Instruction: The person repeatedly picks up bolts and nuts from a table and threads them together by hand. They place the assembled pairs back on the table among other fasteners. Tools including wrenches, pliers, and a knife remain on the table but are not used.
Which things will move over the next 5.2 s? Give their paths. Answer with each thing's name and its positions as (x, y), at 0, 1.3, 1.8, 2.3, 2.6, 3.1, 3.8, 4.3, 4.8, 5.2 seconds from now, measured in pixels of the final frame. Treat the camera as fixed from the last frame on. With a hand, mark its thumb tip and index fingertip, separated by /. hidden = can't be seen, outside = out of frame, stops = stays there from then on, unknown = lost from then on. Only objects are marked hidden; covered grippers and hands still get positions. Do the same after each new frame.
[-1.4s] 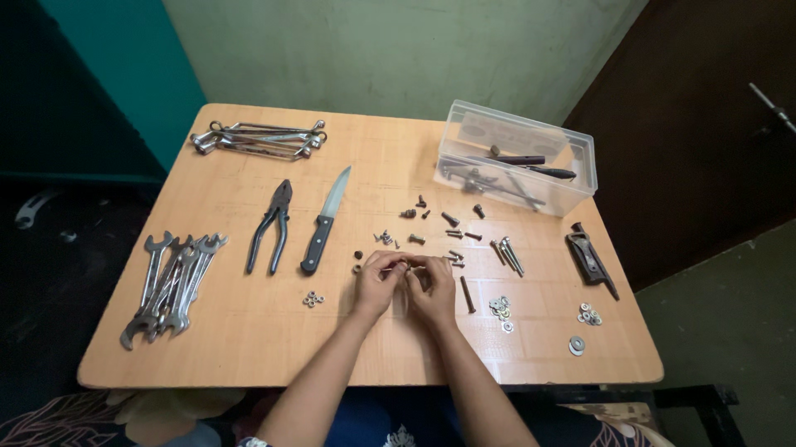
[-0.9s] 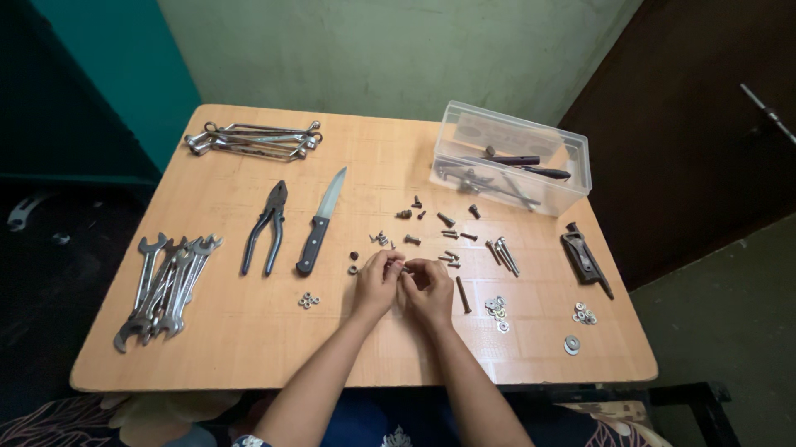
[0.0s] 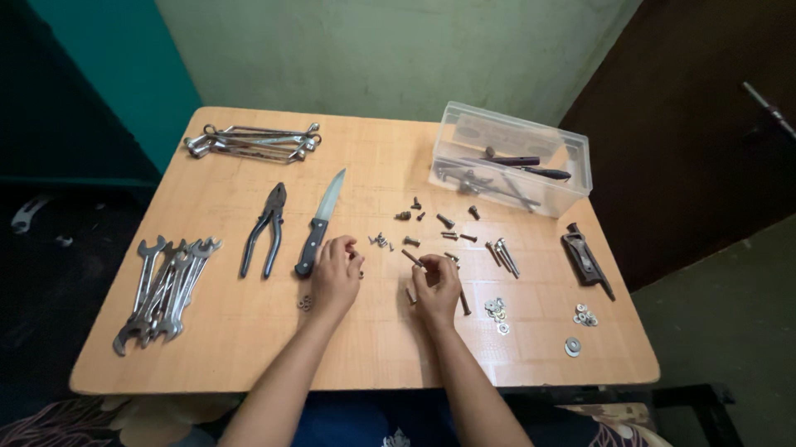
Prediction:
long rusty bolt: (413, 258) hidden hidden (436, 226) stops
large dark nut: hidden (369, 278) (369, 278) (394, 268) (412, 268) (394, 273) (371, 280) hidden hidden hidden
short rusty bolt: (415, 206) hidden (430, 218) (417, 268) (418, 268) (414, 266) stops
silver hex nut: hidden hidden hidden hidden hidden hidden (302, 299) (382, 265) (406, 265) (406, 269)
left hand: (359, 256)/(351, 242) (347, 265)/(349, 254) (359, 282)/(364, 269) (392, 273)/(390, 263) (412, 273)/(407, 263) (380, 270)/(373, 263) (294, 297)/(308, 291) (375, 270)/(374, 262) (403, 268)/(404, 260) (406, 265)/(404, 265)
right hand: (418, 266)/(424, 261) (426, 207)/(418, 204) (429, 235)/(430, 225) (421, 275)/(418, 269) stops

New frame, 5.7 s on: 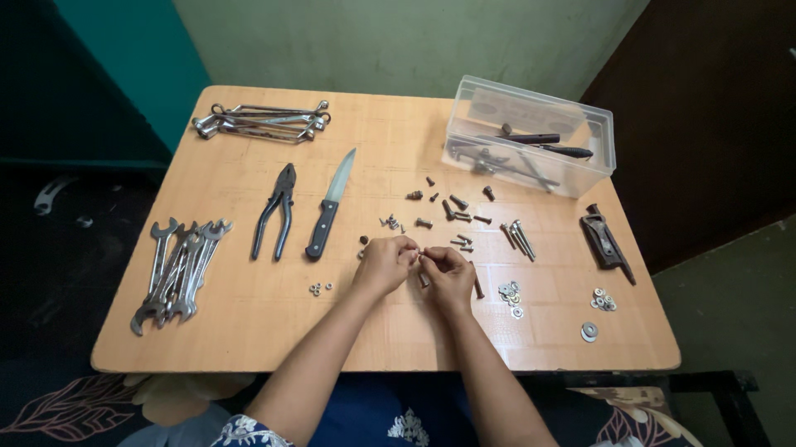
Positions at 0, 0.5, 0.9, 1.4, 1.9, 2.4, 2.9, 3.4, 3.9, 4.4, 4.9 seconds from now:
left hand: (413, 251)/(414, 250) (416, 242)/(409, 253) (409, 250)/(414, 246) (405, 246)/(411, 245) (414, 249)/(415, 245) (416, 251)/(416, 245) (414, 248)/(407, 257) (418, 236)/(410, 250) (419, 248)/(410, 242) (418, 242)/(410, 236) (369, 251)/(371, 245)

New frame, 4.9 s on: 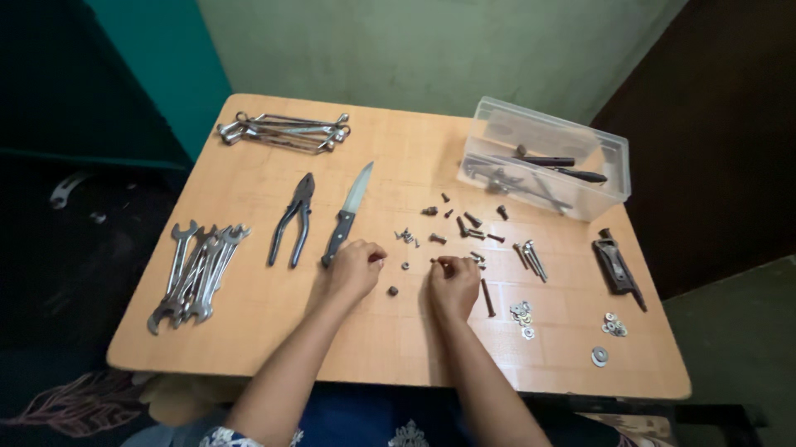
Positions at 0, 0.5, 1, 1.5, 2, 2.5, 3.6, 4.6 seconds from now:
short rusty bolt: (435, 261) (434, 260) (435, 259) (435, 258) (418, 243) hidden (432, 256) (432, 256)
small silver bolt: hidden hidden hidden hidden hidden hidden (473, 258) (440, 285)
left hand: (382, 260)/(384, 255) (320, 268)/(327, 260) (336, 295)/(339, 292) (344, 292)/(345, 282) (347, 290)/(350, 280) (346, 288)/(351, 277) (365, 284)/(343, 268) (431, 280)/(433, 281)
right hand: (437, 262)/(440, 263) (442, 264)/(442, 257) (444, 264)/(442, 256) (441, 263)/(441, 256) (417, 248)/(427, 241) (436, 217)/(431, 204) (476, 266)/(477, 259) (441, 291)/(445, 286)

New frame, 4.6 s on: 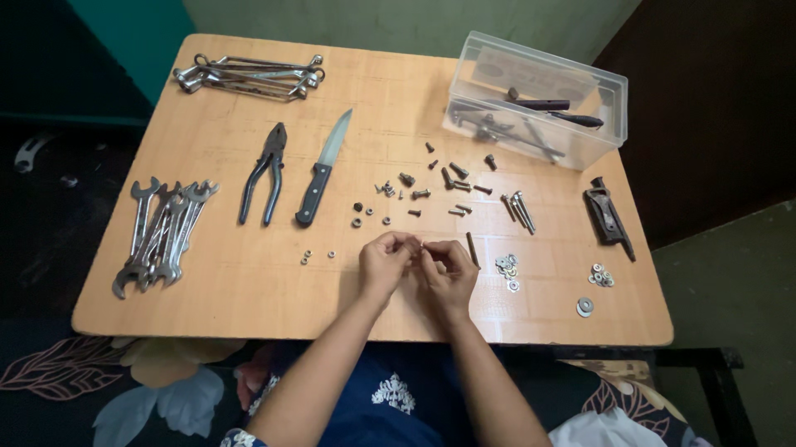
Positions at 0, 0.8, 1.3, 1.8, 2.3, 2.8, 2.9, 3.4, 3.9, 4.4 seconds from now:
small silver nut: hidden hidden (353, 248) (419, 244) stops
left hand: (416, 240)/(418, 241) (340, 234)/(342, 232) (355, 253)/(351, 245) (414, 246)/(415, 236) (417, 246)/(422, 235) (420, 245)/(413, 222) (409, 248)/(417, 223) (418, 242)/(415, 226) (407, 241)/(421, 227) (418, 238)/(418, 223)

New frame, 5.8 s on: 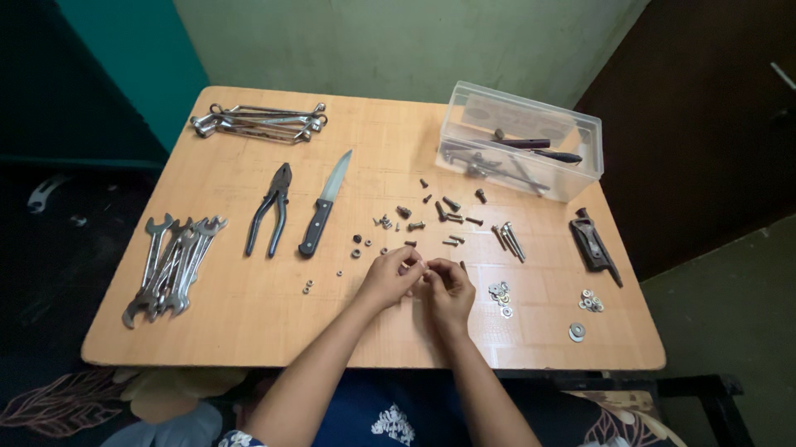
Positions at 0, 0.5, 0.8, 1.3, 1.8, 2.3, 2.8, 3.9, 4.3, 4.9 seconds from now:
small silver bolt: (425, 264) (433, 251) (426, 239) (423, 236) (427, 234) stops
small silver nut: (423, 264) (430, 252) (423, 240) (419, 240) (427, 236) (433, 232) stops
slim silver bolt: (449, 243) (449, 243) (449, 243) (449, 243) (449, 243) (449, 243) (455, 246) (399, 264) (401, 263) (400, 257)
left hand: (423, 264)/(420, 267) (425, 255)/(425, 254) (418, 245)/(416, 239) (415, 254)/(413, 245) (383, 259)/(369, 232) (385, 263)/(375, 242) (308, 280)/(319, 266) (388, 261)/(394, 257) (387, 261)/(396, 253) (393, 254)/(384, 233)
right hand: (432, 272)/(431, 264) (438, 247)/(439, 251) (431, 244)/(431, 247) (428, 238)/(420, 252) (454, 228)/(460, 225) (472, 224)/(470, 219) (459, 248)/(459, 241) (404, 269)/(406, 261) stops

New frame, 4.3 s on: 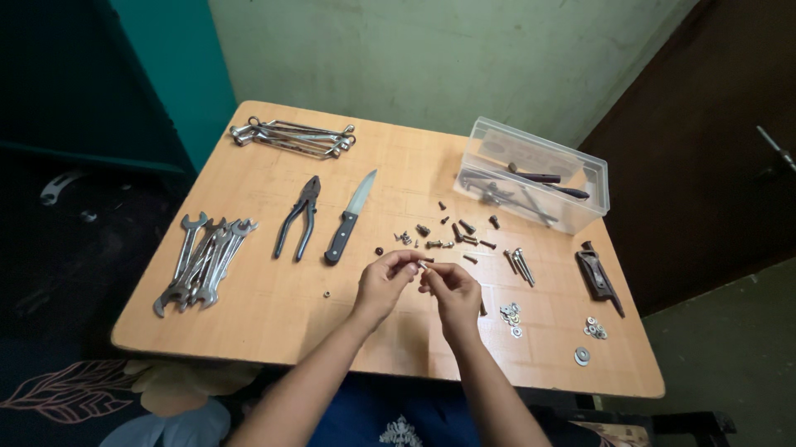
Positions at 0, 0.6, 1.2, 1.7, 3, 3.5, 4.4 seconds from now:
left hand: (413, 264)/(420, 258) (418, 258)/(410, 238) (422, 262)/(421, 250) (415, 266)/(420, 253) (425, 271)/(421, 250) (428, 264)/(427, 263) (429, 264)/(428, 264)
right hand: (428, 272)/(426, 267) (427, 268)/(424, 264) (433, 268)/(433, 262) (432, 270)/(436, 261) (443, 271)/(446, 267) (440, 267)/(432, 267) (445, 271)/(439, 265)

